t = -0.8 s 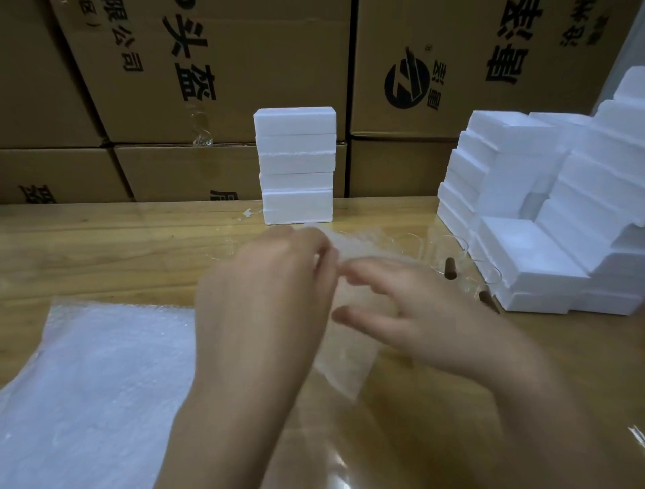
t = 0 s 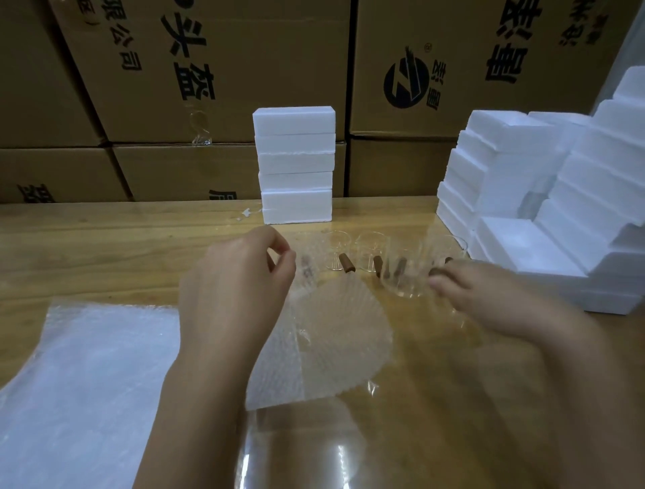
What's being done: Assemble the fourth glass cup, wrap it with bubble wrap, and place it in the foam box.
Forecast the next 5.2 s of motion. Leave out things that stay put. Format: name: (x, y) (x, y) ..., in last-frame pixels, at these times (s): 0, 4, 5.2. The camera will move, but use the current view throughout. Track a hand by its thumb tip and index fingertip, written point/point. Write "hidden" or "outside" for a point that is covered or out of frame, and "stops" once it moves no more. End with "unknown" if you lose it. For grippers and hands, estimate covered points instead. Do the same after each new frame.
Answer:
bubble wrap sheet: (321, 338) (385, 345) (342, 263)
glass cup with wooden handle: (408, 274) (368, 289) (342, 270)
left hand: (286, 243)/(288, 254) (372, 237)/(375, 253) (326, 263)/(339, 235)
right hand: (422, 274)/(435, 297) (369, 261)/(362, 250) (338, 273)/(351, 212)

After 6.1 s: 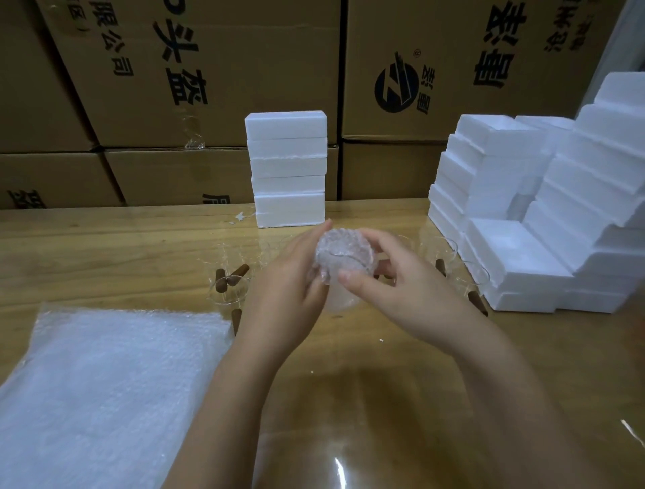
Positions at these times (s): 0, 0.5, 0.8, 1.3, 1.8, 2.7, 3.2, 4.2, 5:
bubble wrap sheet: (343, 264) (365, 265) (340, 260) (333, 261) (369, 267) (384, 235) (369, 227) (365, 260) (352, 256)
glass cup with wooden handle: (343, 270) (363, 269) (340, 268) (334, 269) (368, 278) (380, 259) (368, 255) (365, 262) (352, 258)
left hand: (322, 268)/(332, 215) (362, 281)/(359, 224) (309, 264)/(319, 214) (306, 263)/(328, 225) (367, 275)/(367, 238) (391, 294)/(380, 275) (364, 257)/(356, 303) (346, 278)/(342, 214) (324, 274)/(330, 259)
right hand: (334, 268)/(339, 230) (367, 272)/(357, 232) (330, 268)/(338, 209) (325, 275)/(333, 218) (388, 270)/(374, 215) (378, 238)/(388, 218) (363, 245)/(383, 218) (374, 273)/(350, 219) (382, 285)/(374, 245)

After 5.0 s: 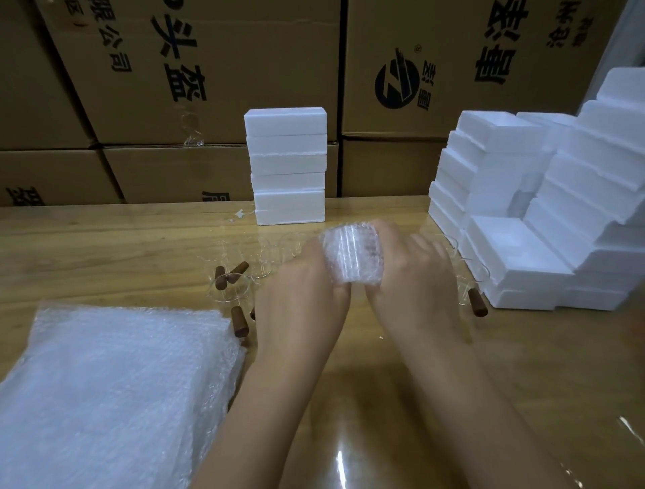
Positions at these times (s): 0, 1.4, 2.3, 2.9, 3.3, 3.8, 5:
bubble wrap sheet: (352, 253) (337, 265) (344, 269) (326, 288) (347, 287) (327, 291) (354, 324)
glass cup with wooden handle: (352, 255) (337, 269) (344, 271) (326, 288) (347, 289) (327, 292) (354, 326)
white foam box tray: (517, 253) (517, 253) (517, 253) (517, 253) (517, 253) (521, 248) (374, 374)
left hand: (324, 271)/(330, 257) (305, 270)/(305, 228) (378, 299)/(352, 233) (372, 305)/(358, 249) (374, 286)/(346, 260) (328, 271)/(330, 268) (374, 320)/(357, 288)
right hand: (382, 283)/(374, 242) (333, 274)/(343, 231) (403, 209)/(378, 226) (339, 269)/(340, 320) (379, 241)/(363, 258) (501, 272)/(514, 268) (386, 293)/(375, 315)

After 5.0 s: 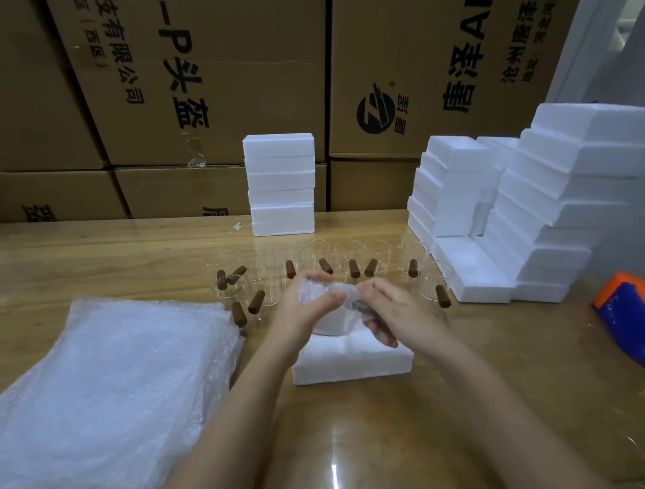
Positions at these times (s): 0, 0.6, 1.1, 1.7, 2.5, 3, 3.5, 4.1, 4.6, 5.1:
bubble wrap sheet: (333, 305) (323, 328) (326, 332) (322, 332) (328, 328) (328, 328) (328, 328) hidden hidden hidden
glass cup with wooden handle: (333, 308) (323, 330) (326, 333) (322, 334) (328, 328) (328, 328) (328, 328) hidden hidden hidden
white foam box lid: (473, 270) (473, 270) (473, 270) (473, 270) (473, 270) (462, 263) (399, 216) (351, 322) stops
left hand: (345, 298)/(335, 278) (286, 298)/(311, 299) (306, 311)/(322, 311) (308, 314)/(321, 312) (310, 309)/(318, 300) (279, 306)/(298, 299) (278, 309)/(295, 305) (285, 302)/(300, 297) (298, 313)/(297, 296) (297, 315)/(297, 300)
right hand: (357, 280)/(350, 299) (348, 305)/(346, 320) (345, 316)/(356, 333) (308, 340)/(314, 335) (484, 262)/(472, 255) (496, 285)/(485, 264) (442, 260)/(456, 218) (394, 295)/(383, 303) (394, 289)/(391, 293) (391, 294)/(387, 301)

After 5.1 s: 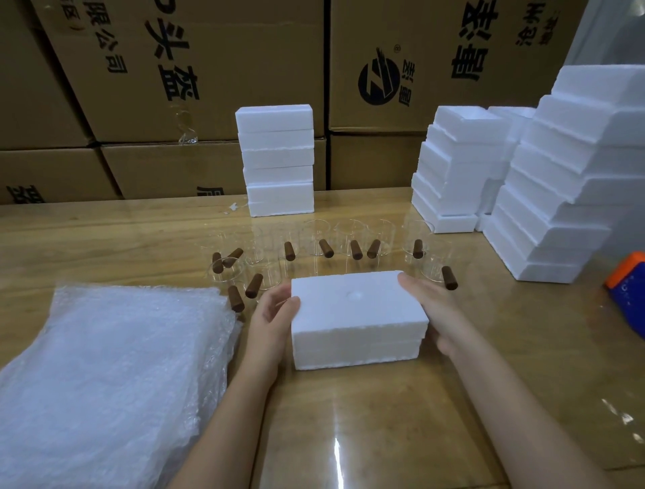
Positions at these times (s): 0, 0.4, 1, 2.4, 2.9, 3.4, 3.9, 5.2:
white foam box tray: (357, 350) (356, 349) (360, 342) hidden (370, 327) (345, 254) (283, 186) (285, 219)
white foam box lid: (358, 305) (357, 307) (362, 302) (355, 313) (371, 294) (340, 218) (282, 161) (285, 197)
left hand: (297, 299)/(296, 284) (296, 297)/(297, 283) (299, 297)/(307, 296) (322, 305)/(298, 267) (351, 339)/(371, 297) (316, 280)/(327, 210) (270, 202)/(270, 153) (276, 216)/(282, 195)
right hand: (395, 276)/(391, 283) (398, 287)/(391, 284) (404, 281)/(401, 282) (403, 294)/(395, 275) (414, 278)/(395, 287) (409, 286)/(397, 287) (395, 309)/(390, 313) (396, 314)/(388, 316)

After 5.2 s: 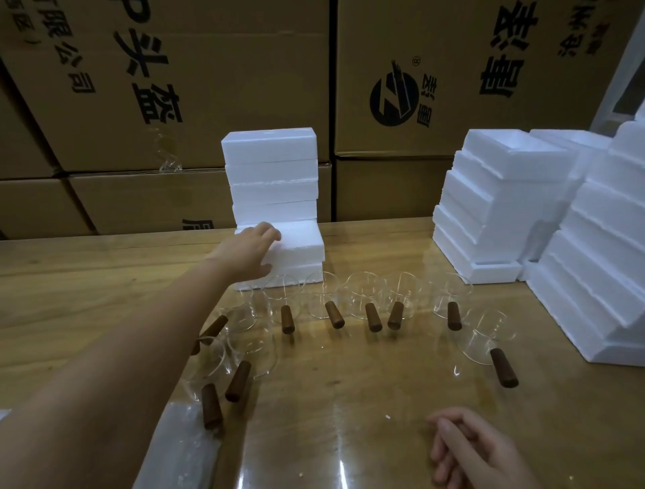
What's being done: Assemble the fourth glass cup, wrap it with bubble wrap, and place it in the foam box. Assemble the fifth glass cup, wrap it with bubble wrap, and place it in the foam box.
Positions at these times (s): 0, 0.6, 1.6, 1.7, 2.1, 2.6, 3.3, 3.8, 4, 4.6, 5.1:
white foam box tray: (282, 270) (283, 272) (276, 284) stops
glass cup with wooden handle: (489, 341) (489, 341) (489, 341) (489, 341) (489, 341) (489, 341) (479, 349) (364, 409) (343, 389) (342, 391) (331, 395)
left hand: (271, 265)/(278, 238) (253, 263)/(272, 244) (374, 451)/(375, 481) (368, 448)/(372, 477) (355, 441)/(361, 467) (357, 442)/(362, 472) (356, 441)/(360, 470) (352, 452)/(346, 403) (338, 439)/(324, 394) (347, 431)/(326, 387) (322, 444)/(324, 381)
right hand: (434, 427)/(425, 434) (436, 423)/(425, 430) (420, 430)/(413, 443) (421, 430)/(413, 443) (445, 405)/(435, 417) (644, 188)/(613, 206) (491, 349)/(493, 371) (392, 426)/(383, 433) (395, 387)/(380, 378) (384, 416)/(380, 388) (354, 427)/(347, 467)

